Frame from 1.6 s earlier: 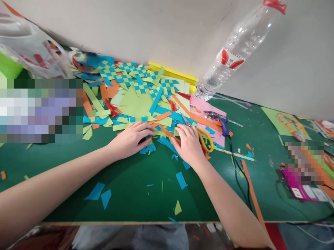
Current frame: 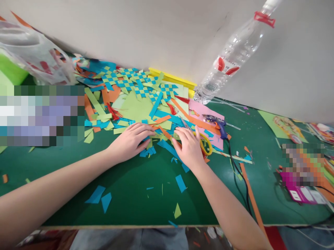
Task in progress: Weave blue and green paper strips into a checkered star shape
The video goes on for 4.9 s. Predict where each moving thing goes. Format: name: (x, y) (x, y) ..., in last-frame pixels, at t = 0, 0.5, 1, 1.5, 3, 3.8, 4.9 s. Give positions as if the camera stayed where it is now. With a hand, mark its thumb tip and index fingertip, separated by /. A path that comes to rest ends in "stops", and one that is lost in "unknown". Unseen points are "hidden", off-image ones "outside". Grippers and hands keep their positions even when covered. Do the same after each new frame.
orange paper strip: (159, 121) (159, 122) (159, 122) (161, 125) (160, 132) (161, 132) (142, 112)
left hand: (150, 140)/(157, 136) (152, 147)/(158, 145) (151, 139)/(157, 130) (153, 142)/(158, 134) (154, 147)/(161, 137) (153, 146)/(162, 137) (144, 129)/(151, 121)
right hand: (174, 139)/(173, 133) (165, 147)/(165, 133) (165, 149)/(164, 149) (167, 145)/(167, 135) (164, 149)/(163, 136) (163, 157)/(164, 132) (172, 142)/(167, 133)

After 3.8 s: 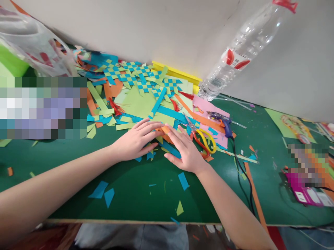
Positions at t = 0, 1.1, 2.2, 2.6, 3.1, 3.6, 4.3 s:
orange paper strip: (165, 129) (145, 107) (154, 118) (148, 113) (148, 119) (164, 122) (160, 121)
left hand: (156, 143)/(165, 134) (147, 125)/(154, 117) (149, 131)/(159, 125) (148, 128)/(157, 120) (147, 127)/(151, 111) (147, 129)/(155, 123) (153, 138)/(160, 140)
right hand: (166, 154)/(168, 129) (176, 140)/(171, 130) (166, 137)/(165, 130) (168, 137)/(164, 135) (171, 136)/(167, 133) (180, 129)/(179, 125) (167, 139)/(166, 135)

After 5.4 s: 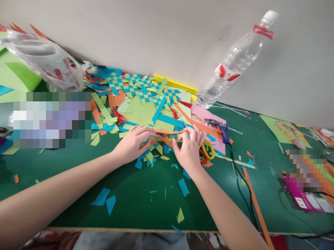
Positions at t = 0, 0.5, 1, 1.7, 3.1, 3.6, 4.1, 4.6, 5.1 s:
light green paper sheet: (141, 112) (141, 112) (141, 112) (141, 112) (141, 112) (141, 112) (141, 112) (143, 112) (147, 118)
orange paper strip: (166, 132) (161, 133) (163, 137) (163, 139) (163, 140) (163, 141) (163, 141) stops
left hand: (151, 139)/(157, 137) (153, 141)/(158, 138) (154, 142)/(160, 139) (155, 144)/(162, 142) stops
right hand: (175, 139)/(179, 140) (170, 143)/(171, 146) (168, 145)/(167, 139) (170, 143)/(167, 143) (168, 143)/(167, 136) (168, 143)/(167, 137) (168, 143)/(167, 135) (171, 141)/(169, 131) (173, 141)/(170, 142)

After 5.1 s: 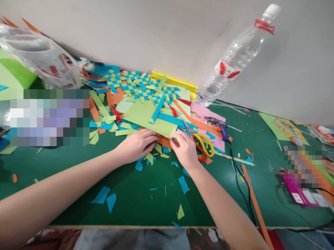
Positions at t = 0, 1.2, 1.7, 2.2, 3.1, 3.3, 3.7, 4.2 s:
light green paper sheet: (146, 116) (145, 114) (151, 110) (147, 114) (149, 120) stops
right hand: (173, 139)/(170, 140) (174, 137)/(173, 138) (179, 133)/(176, 133) (172, 138)/(170, 138) (172, 141)/(170, 140) (169, 142)/(168, 141) (168, 143)/(167, 143) (168, 143)/(166, 143)

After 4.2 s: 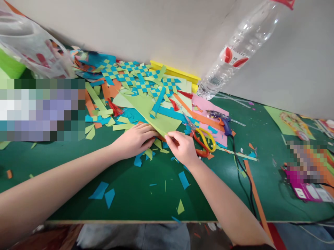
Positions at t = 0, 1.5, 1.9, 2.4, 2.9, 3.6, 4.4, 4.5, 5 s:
light green paper sheet: (148, 113) (151, 118) (143, 110) (142, 101) (142, 97) (153, 109) (153, 113) (149, 113) (155, 123)
left hand: (154, 139)/(161, 137) (154, 134)/(157, 137) (152, 136)/(158, 132) (150, 134)/(154, 122) (150, 127)/(151, 117) (151, 129)/(154, 119) unknown
right hand: (167, 138)/(166, 138) (167, 142)/(167, 143) (166, 145)/(164, 147) (165, 143)/(165, 147) (169, 137)/(170, 140) (173, 134)/(163, 128) (173, 134)/(173, 137) (175, 133)/(176, 137) (179, 133)/(183, 139)

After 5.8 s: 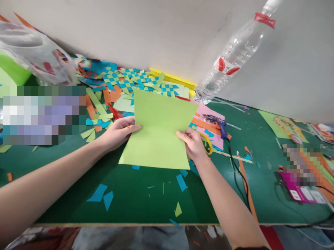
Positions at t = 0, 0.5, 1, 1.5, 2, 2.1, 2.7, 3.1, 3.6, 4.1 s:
light green paper sheet: (158, 131) (154, 143) (157, 140) (153, 160) (159, 136) (160, 135) stops
left hand: (142, 126)/(146, 123) (137, 119)/(143, 123) (143, 123)/(143, 112) (150, 136)/(152, 126) unknown
right hand: (177, 133)/(176, 133) (185, 133)/(175, 133) (183, 131)/(171, 127) (163, 152)/(155, 140) (170, 136)/(169, 130) stops

